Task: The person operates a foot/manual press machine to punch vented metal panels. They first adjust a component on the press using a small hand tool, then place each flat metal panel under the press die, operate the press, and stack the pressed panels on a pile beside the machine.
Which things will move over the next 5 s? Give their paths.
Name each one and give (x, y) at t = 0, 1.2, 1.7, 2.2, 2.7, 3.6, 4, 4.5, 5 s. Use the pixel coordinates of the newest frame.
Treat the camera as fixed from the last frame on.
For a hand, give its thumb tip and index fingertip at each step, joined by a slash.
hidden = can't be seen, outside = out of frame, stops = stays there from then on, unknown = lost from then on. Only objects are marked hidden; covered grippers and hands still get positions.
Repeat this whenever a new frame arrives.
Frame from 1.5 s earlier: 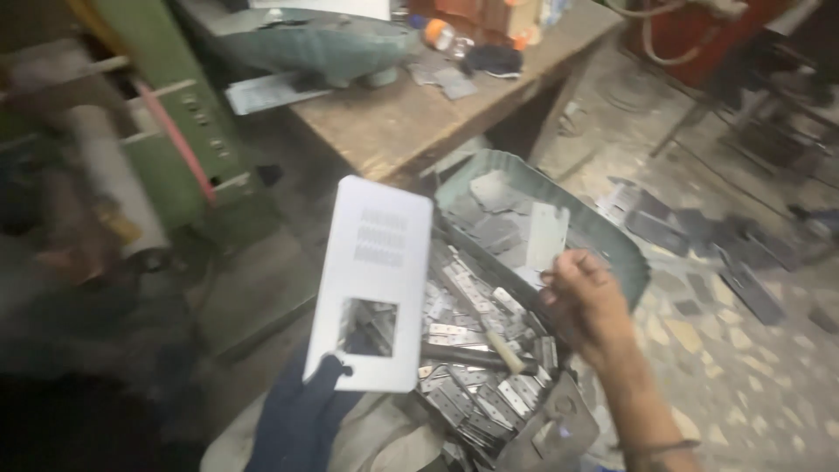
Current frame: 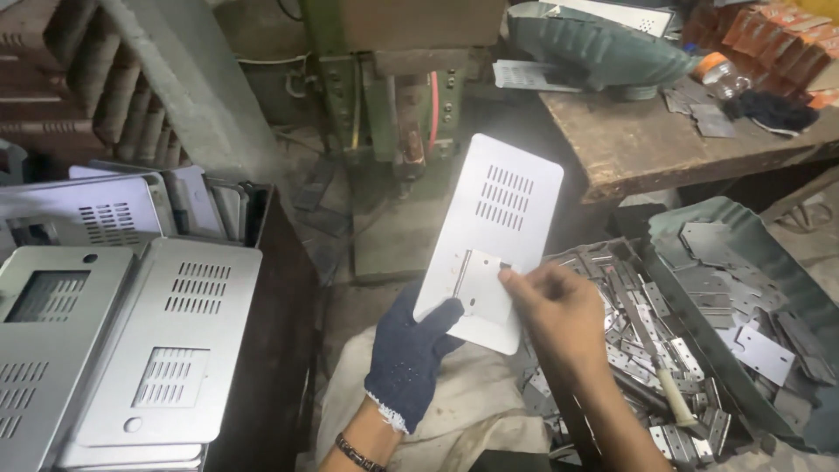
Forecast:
vented metal panel: (490, 243) (467, 240) (485, 190) (427, 130) (427, 144) (428, 141) (430, 147) (425, 125) (427, 118)
small notched metal flap: (488, 286) (464, 281) (485, 225) (436, 143) (438, 144) (437, 136) (439, 142) (435, 131) (434, 120)
left hand: (453, 305)/(450, 285) (425, 299)/(426, 278) (443, 240)/(448, 223) (406, 166)/(395, 154) (406, 165)/(394, 158) (398, 157)/(391, 144) (387, 164)/(387, 153) (385, 167)/(387, 150) (385, 150)/(388, 143)
right hand: (507, 283)/(518, 299) (497, 259)/(506, 240) (526, 202)/(532, 187) (464, 113)/(467, 119) (465, 111)/(464, 108) (466, 104)/(467, 100) (479, 113)/(471, 106) (462, 97)/(462, 96) (462, 92)/(462, 94)

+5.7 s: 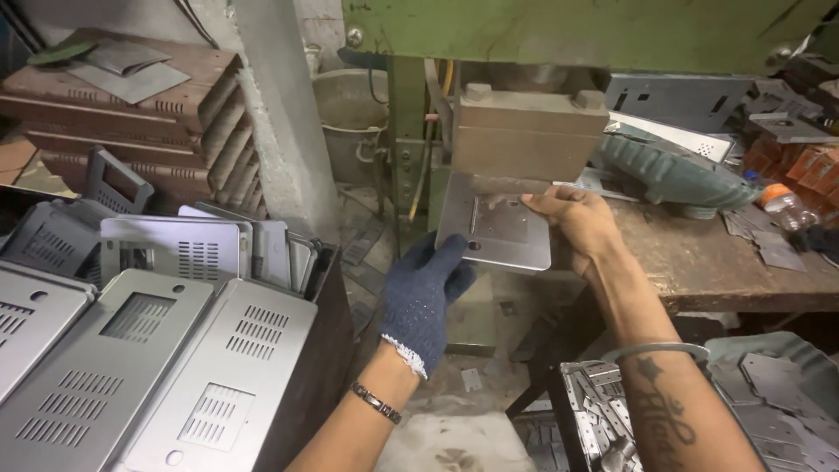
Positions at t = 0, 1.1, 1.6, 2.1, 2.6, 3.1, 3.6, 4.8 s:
vented metal panel: (494, 218) (496, 239) (527, 249) (564, 294) (577, 302) (573, 301) (568, 307) (562, 303)
small notched metal flap: (502, 220) (504, 234) (520, 276) (543, 336) (552, 344) (546, 344) (541, 348) (526, 350)
left hand: (456, 243)/(457, 236) (454, 245)/(456, 235) (464, 303)/(473, 284) (474, 353)/(483, 322) (483, 354)/(490, 318) (474, 352)/(484, 320) (471, 352)/(480, 324) (524, 384)/(513, 316)
right hand: (531, 196)/(532, 197) (539, 204)/(546, 204) (560, 250)/(568, 235) (592, 321)/(604, 295) (603, 335)/(621, 307) (598, 334)/(616, 309) (595, 338)/(612, 312) (568, 335)/(585, 332)

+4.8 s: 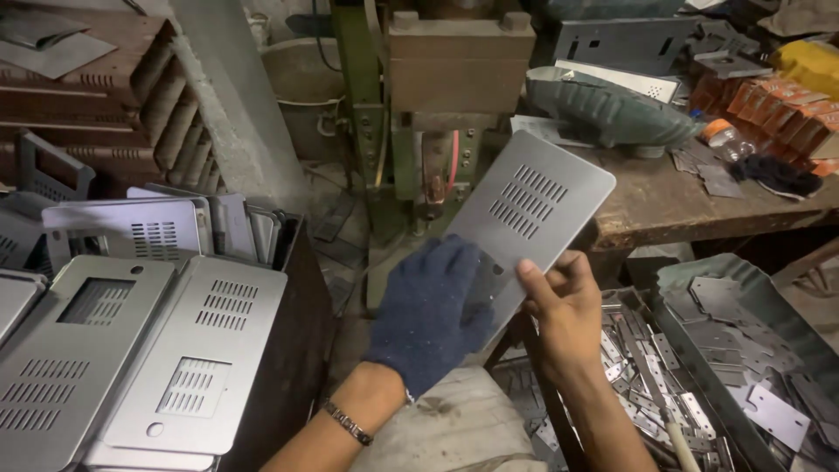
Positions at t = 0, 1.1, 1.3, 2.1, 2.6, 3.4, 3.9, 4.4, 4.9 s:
vented metal panel: (518, 233) (512, 268) (503, 276) (508, 273) (495, 273) (497, 278) (503, 273) (508, 266) (507, 267)
small notched metal flap: (488, 282) (502, 311) (510, 318) (514, 326) (439, 313) (434, 311) (512, 314) stops
left hand: (487, 311)/(471, 250) (465, 323)/(486, 295) (473, 309)/(503, 318) (455, 300)/(495, 304) (448, 314)/(478, 299) (433, 300)/(477, 293) (471, 363)/(485, 348) (474, 357)/(490, 337) (477, 356)/(495, 326)
right hand: (527, 264)/(542, 261) (554, 277)/(553, 272) (557, 262)/(537, 266) (567, 260)/(547, 261) (548, 256)/(529, 262) (551, 257)/(539, 268) (562, 259)/(539, 256) (570, 257)/(546, 259) (570, 257)/(546, 261)

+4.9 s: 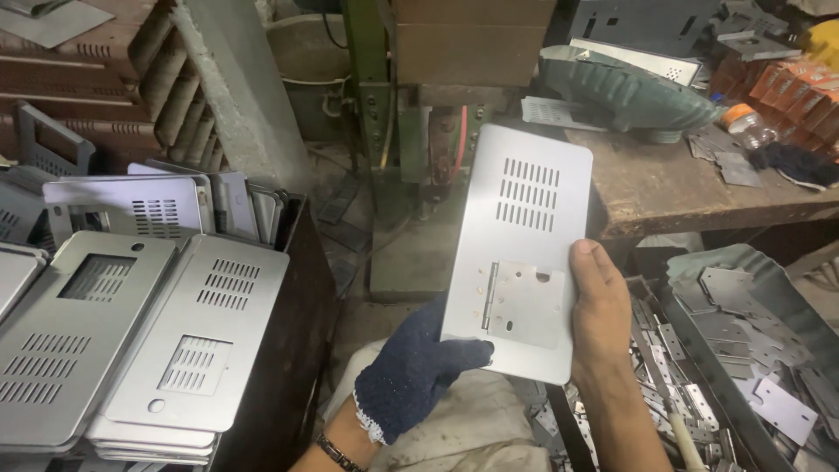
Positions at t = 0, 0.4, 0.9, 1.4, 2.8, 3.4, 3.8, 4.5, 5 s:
vented metal panel: (66, 328) (66, 328) (23, 357) (4, 285) hidden hidden (461, 302) (435, 286) (417, 276)
small metal hinge: hidden hidden hidden hidden hidden (576, 281) (502, 325) (476, 316) (460, 302)
left hand: (486, 344)/(504, 314) (340, 300)/(321, 261) (148, 306)/(122, 292) (167, 281)/(139, 256) unknown
right hand: (584, 244)/(558, 248) (604, 276)/(584, 272) unknown

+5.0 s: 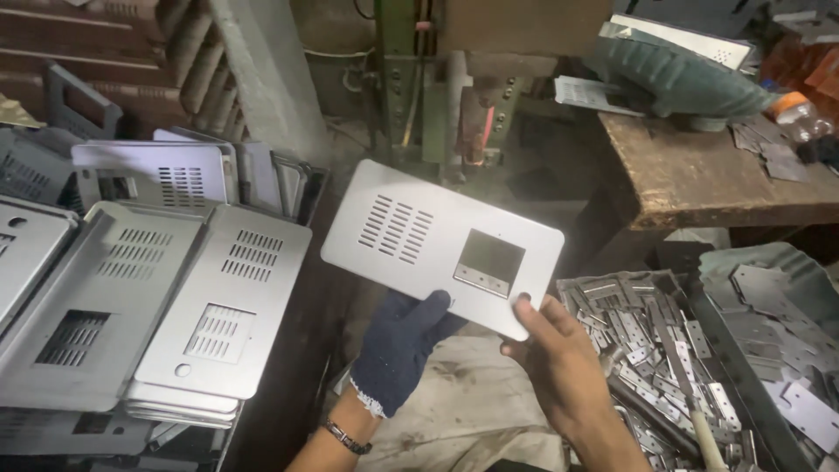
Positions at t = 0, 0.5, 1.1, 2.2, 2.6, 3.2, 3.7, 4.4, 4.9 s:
vented metal panel: (442, 249) (437, 231) (433, 231) (430, 97) (433, 106) (430, 113) (438, 105) (445, 110) (443, 114)
small metal hinge: (481, 279) (482, 267) (481, 263) (482, 110) (482, 121) (485, 124) (484, 119) (500, 122) (508, 124)
left hand: (442, 295)/(447, 272) (420, 276)/(435, 260) (421, 275)/(441, 268) (425, 120)/(430, 120) (431, 128)/(430, 128) (420, 126)/(420, 126) (396, 129)/(395, 121) (418, 129)/(410, 121) (417, 130)/(414, 117)
right hand: (523, 303)/(512, 293) (528, 297)/(524, 287) (529, 292)/(523, 282) (537, 124)/(531, 129) (535, 130)/(529, 136) (535, 130)/(523, 130) (535, 133)/(531, 133) (552, 134)/(549, 139) (554, 133)/(542, 129)

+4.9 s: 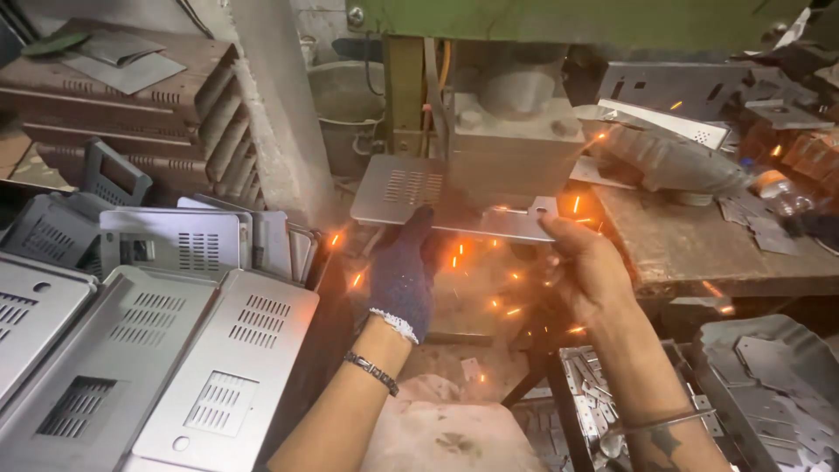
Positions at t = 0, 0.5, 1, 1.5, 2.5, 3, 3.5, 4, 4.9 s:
vented metal panel: (448, 199) (451, 178) (452, 194) (449, 201) (449, 201) (449, 188) (440, 176) (421, 188) (420, 195)
small metal hinge: (507, 210) (515, 189) (502, 209) (507, 208) (510, 211) (499, 206) (496, 201) (466, 200) hidden
left hand: (424, 214)/(422, 201) (425, 196)/(417, 184) (424, 208)/(420, 200) (422, 207)/(421, 199) (421, 211)/(415, 199) (423, 211)/(417, 198) (418, 205)/(415, 194) (383, 212)/(389, 205) (386, 201)/(386, 190)
right hand: (550, 218)/(539, 213) (557, 201)/(553, 206) (548, 225)/(547, 231) (549, 222)/(546, 223) (551, 219)/(542, 217) (547, 223)/(545, 223) (543, 217)/(535, 216) (517, 209)/(514, 213) (532, 218)/(517, 225)

